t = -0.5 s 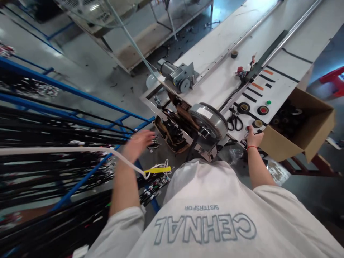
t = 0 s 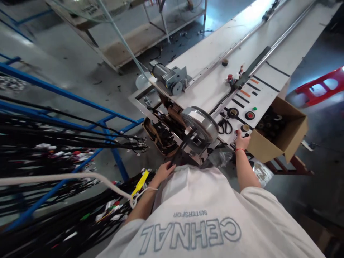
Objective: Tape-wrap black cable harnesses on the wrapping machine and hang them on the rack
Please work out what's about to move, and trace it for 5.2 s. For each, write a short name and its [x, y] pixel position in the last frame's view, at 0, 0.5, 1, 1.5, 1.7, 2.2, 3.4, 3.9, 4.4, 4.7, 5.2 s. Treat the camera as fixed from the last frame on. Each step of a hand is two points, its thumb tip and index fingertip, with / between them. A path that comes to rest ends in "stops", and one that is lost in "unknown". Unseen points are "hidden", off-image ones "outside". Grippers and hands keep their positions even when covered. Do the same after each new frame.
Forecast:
black cable harness: [182, 148] [186, 146] [185, 143] [186, 143] [186, 143] [184, 140] [186, 144] [183, 147] [187, 132] [191, 133] [181, 125]
black scissors: [224, 124] [224, 124] [224, 124] [224, 124] [224, 124] [224, 124] [224, 124] [224, 124] [224, 121] [224, 120] [195, 154]
left hand: [176, 165]/[173, 167] [176, 157]/[177, 161] [176, 156]/[176, 159] [178, 158]/[176, 153] [179, 155]/[178, 151] [183, 142]/[184, 142] [178, 160]/[175, 165] [175, 150]/[177, 159] [191, 129]/[193, 135] [198, 135]/[192, 137] [186, 126]/[182, 122]
right hand: [239, 130]/[247, 135] [239, 130]/[247, 135] [241, 130]/[247, 135] [240, 130]/[247, 135] [239, 130]/[251, 131] [200, 106]/[202, 111] [239, 130]/[249, 132] [237, 119]/[244, 117] [203, 107]/[198, 111] [221, 128]/[223, 126] [198, 140]/[189, 160]

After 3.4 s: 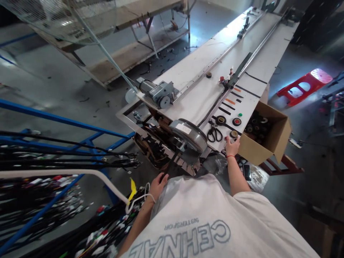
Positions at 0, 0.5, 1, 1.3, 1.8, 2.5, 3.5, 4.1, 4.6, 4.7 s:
black cable harness: [175, 157] [173, 160] [178, 143] [182, 143] [170, 137] [179, 153] [176, 164] [178, 150] [173, 148] [173, 149]
black scissors: [214, 133] [214, 133] [212, 130] [211, 128] [183, 167] [214, 142] stops
left hand: [169, 174]/[167, 179] [165, 164]/[168, 173] [181, 140]/[182, 146] [187, 146]/[182, 148] [175, 138]/[171, 134] [180, 145]/[184, 144] [170, 179]/[168, 184] [175, 157]/[176, 155] [168, 151]/[172, 148] [170, 152]/[173, 149]
right hand: [228, 136]/[238, 137] [223, 126]/[230, 124] [189, 118]/[185, 122] [210, 136]/[212, 133] [186, 152]/[179, 173] [214, 147]/[216, 148] [235, 120]/[239, 116] [233, 117]/[236, 112] [181, 146]/[181, 147] [181, 147]/[181, 148]

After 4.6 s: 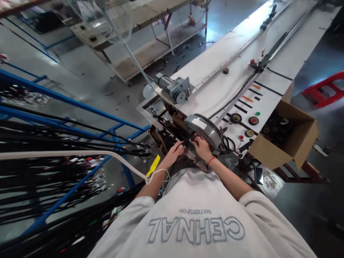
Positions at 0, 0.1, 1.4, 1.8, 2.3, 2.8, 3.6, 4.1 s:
black cable harness: [187, 143] [187, 144] [185, 156] [180, 158] [184, 155] [186, 149] [187, 151] [191, 150]
left hand: [182, 145]/[185, 143] [183, 146]/[186, 143] [180, 168]/[178, 172] [176, 170]/[174, 174] [178, 167]/[175, 172] [186, 159]/[184, 161] [188, 157]/[189, 159] [196, 156]/[193, 143]
right hand: [193, 142]/[194, 143] [194, 142]/[194, 143] [244, 135]/[255, 139] [242, 135]/[252, 140] [242, 135]/[252, 139] [242, 135]/[252, 139] [247, 134]/[251, 140] [247, 135]/[252, 139]

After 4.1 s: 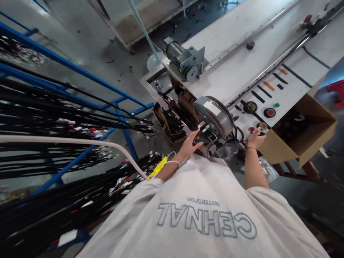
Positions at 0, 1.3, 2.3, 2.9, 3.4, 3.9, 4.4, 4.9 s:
black cable harness: [198, 135] [190, 137] [195, 132] [188, 142] [189, 136] [192, 137] [193, 140] [196, 135]
left hand: [202, 143]/[200, 129] [183, 147]/[182, 149] [195, 134]/[194, 134] [172, 156]/[171, 159] [179, 143]/[183, 148] [190, 139]/[188, 147] [188, 151]/[190, 147] [196, 137]/[196, 140]

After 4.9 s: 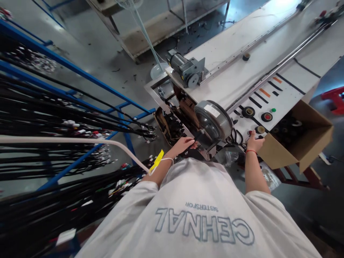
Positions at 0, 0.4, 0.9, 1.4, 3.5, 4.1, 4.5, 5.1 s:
black cable harness: [197, 138] [195, 138] [194, 139] [194, 137] [194, 140] [203, 130] [193, 121] [193, 121]
black scissors: [236, 135] [236, 135] [236, 135] [236, 135] [236, 135] [234, 131] [238, 140] [241, 143]
left hand: [196, 140]/[196, 143] [194, 143]/[196, 136] [189, 148]/[187, 144] [196, 144]/[195, 142] [190, 135]/[194, 138] [205, 134]/[202, 132] [195, 121]/[192, 120] [196, 121]/[193, 121]
right hand: [253, 131]/[262, 138] [253, 131]/[261, 138] [253, 131]/[261, 137] [253, 131]/[260, 138] [252, 121]/[255, 121] [234, 129]/[232, 131] [236, 144]/[244, 141] [240, 149]/[242, 142]

